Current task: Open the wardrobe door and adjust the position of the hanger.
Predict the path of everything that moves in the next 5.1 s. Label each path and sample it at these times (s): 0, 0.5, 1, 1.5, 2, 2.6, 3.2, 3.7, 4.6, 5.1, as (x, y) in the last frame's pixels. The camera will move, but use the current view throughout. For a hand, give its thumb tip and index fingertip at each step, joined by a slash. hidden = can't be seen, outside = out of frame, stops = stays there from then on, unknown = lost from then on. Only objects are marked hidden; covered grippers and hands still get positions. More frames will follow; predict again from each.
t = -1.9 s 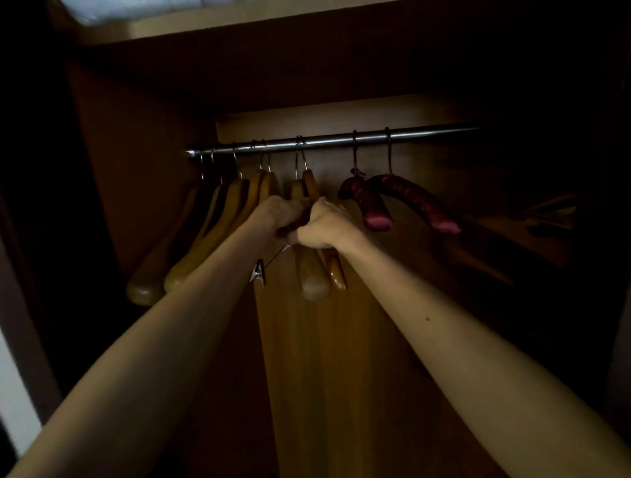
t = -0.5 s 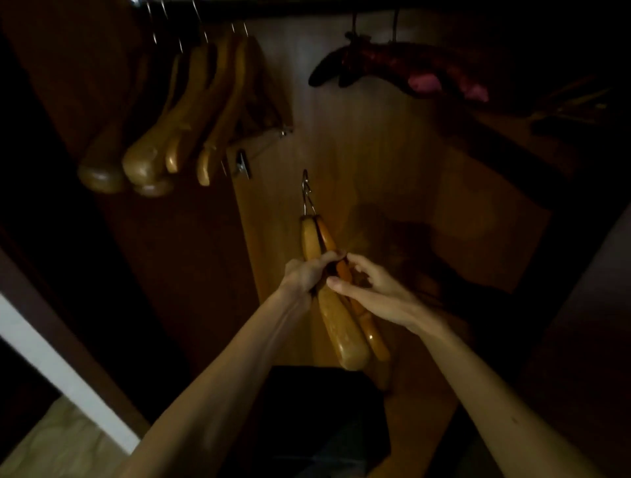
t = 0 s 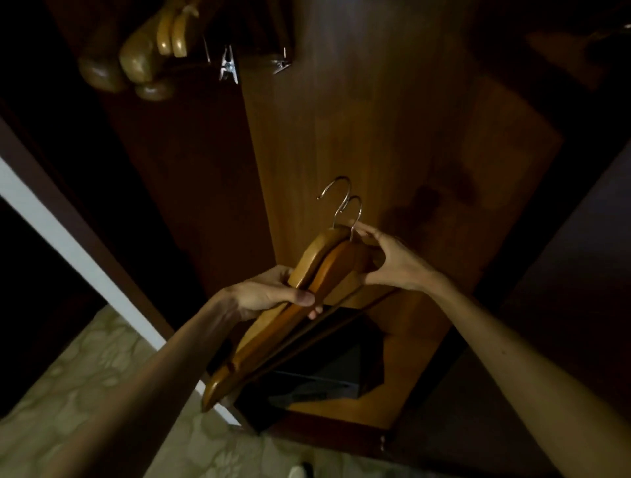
wide pale wooden hanger: (304, 271) (311, 250) (363, 318) (391, 299) (360, 117) (349, 0) (349, 22) (345, 37) (352, 9) (352, 9)
reddish-brown wooden hanger: (320, 286) (327, 277) (346, 326) (330, 313) (311, 100) outside (326, 13) (319, 17) outside outside
wooden clip hanger: (183, 32) (183, 32) (183, 32) (183, 32) (183, 32) (183, 32) (183, 32) (183, 32) outside outside
wooden clip hanger: (168, 30) (168, 30) (168, 30) (168, 30) (168, 30) (168, 30) (168, 30) (168, 30) outside outside
left hand: (316, 302)/(321, 304) (278, 279)/(267, 252) (363, 331)/(359, 332) (348, 280)/(343, 279) (321, 20)/(311, 33) outside outside outside outside outside
right hand: (356, 278)/(363, 233) (335, 300)/(352, 290) (339, 344)/(360, 309) (371, 313)/(376, 306) (340, 84)/(345, 87) outside outside outside (215, 18)/(251, 5) outside

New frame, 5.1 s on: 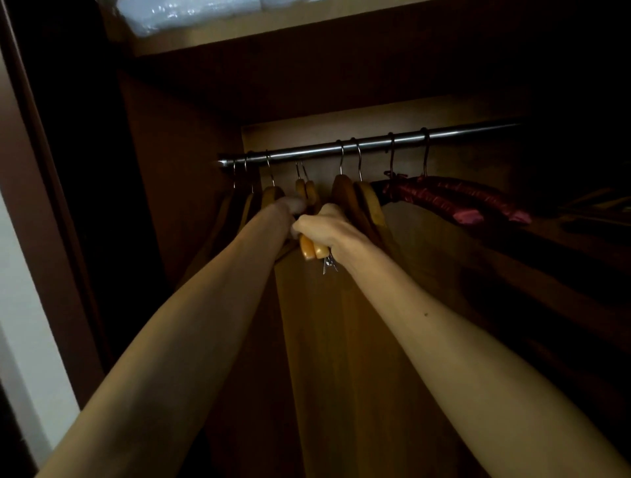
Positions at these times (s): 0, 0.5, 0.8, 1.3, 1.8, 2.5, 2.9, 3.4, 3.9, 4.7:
wooden clip hanger: (317, 219) (346, 342) outside outside outside outside (289, 420) (300, 318) (308, 250) (302, 233)
wooden clip hanger: (305, 222) (332, 352) outside outside outside outside (349, 410) (340, 343) (333, 284) (323, 234)
left hand: (312, 203)/(312, 210) (344, 306)/(343, 314) (375, 477)/(362, 467) outside outside (345, 435)/(336, 445) (315, 340)/(313, 358) unknown
right hand: (293, 230)/(308, 224) (322, 364)/(336, 332) (402, 476)/(401, 442) outside outside (359, 460)/(356, 442) (317, 357)/(316, 346) unknown

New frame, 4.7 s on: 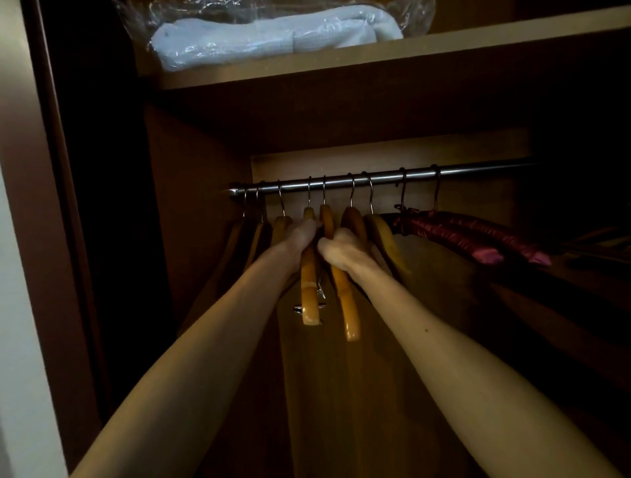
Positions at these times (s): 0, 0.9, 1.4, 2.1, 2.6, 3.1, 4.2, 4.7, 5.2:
wooden clip hanger: (310, 264) (317, 319) (317, 319) (317, 319) (317, 319) (317, 319) hidden hidden hidden
wooden clip hanger: (338, 268) (362, 346) (362, 346) (362, 346) (362, 346) (362, 346) hidden hidden hidden
left hand: (321, 222)/(323, 230) (326, 338)/(299, 327) outside outside outside outside outside outside outside
right hand: (320, 239)/(317, 247) (359, 392)/(370, 348) outside outside outside outside outside outside outside

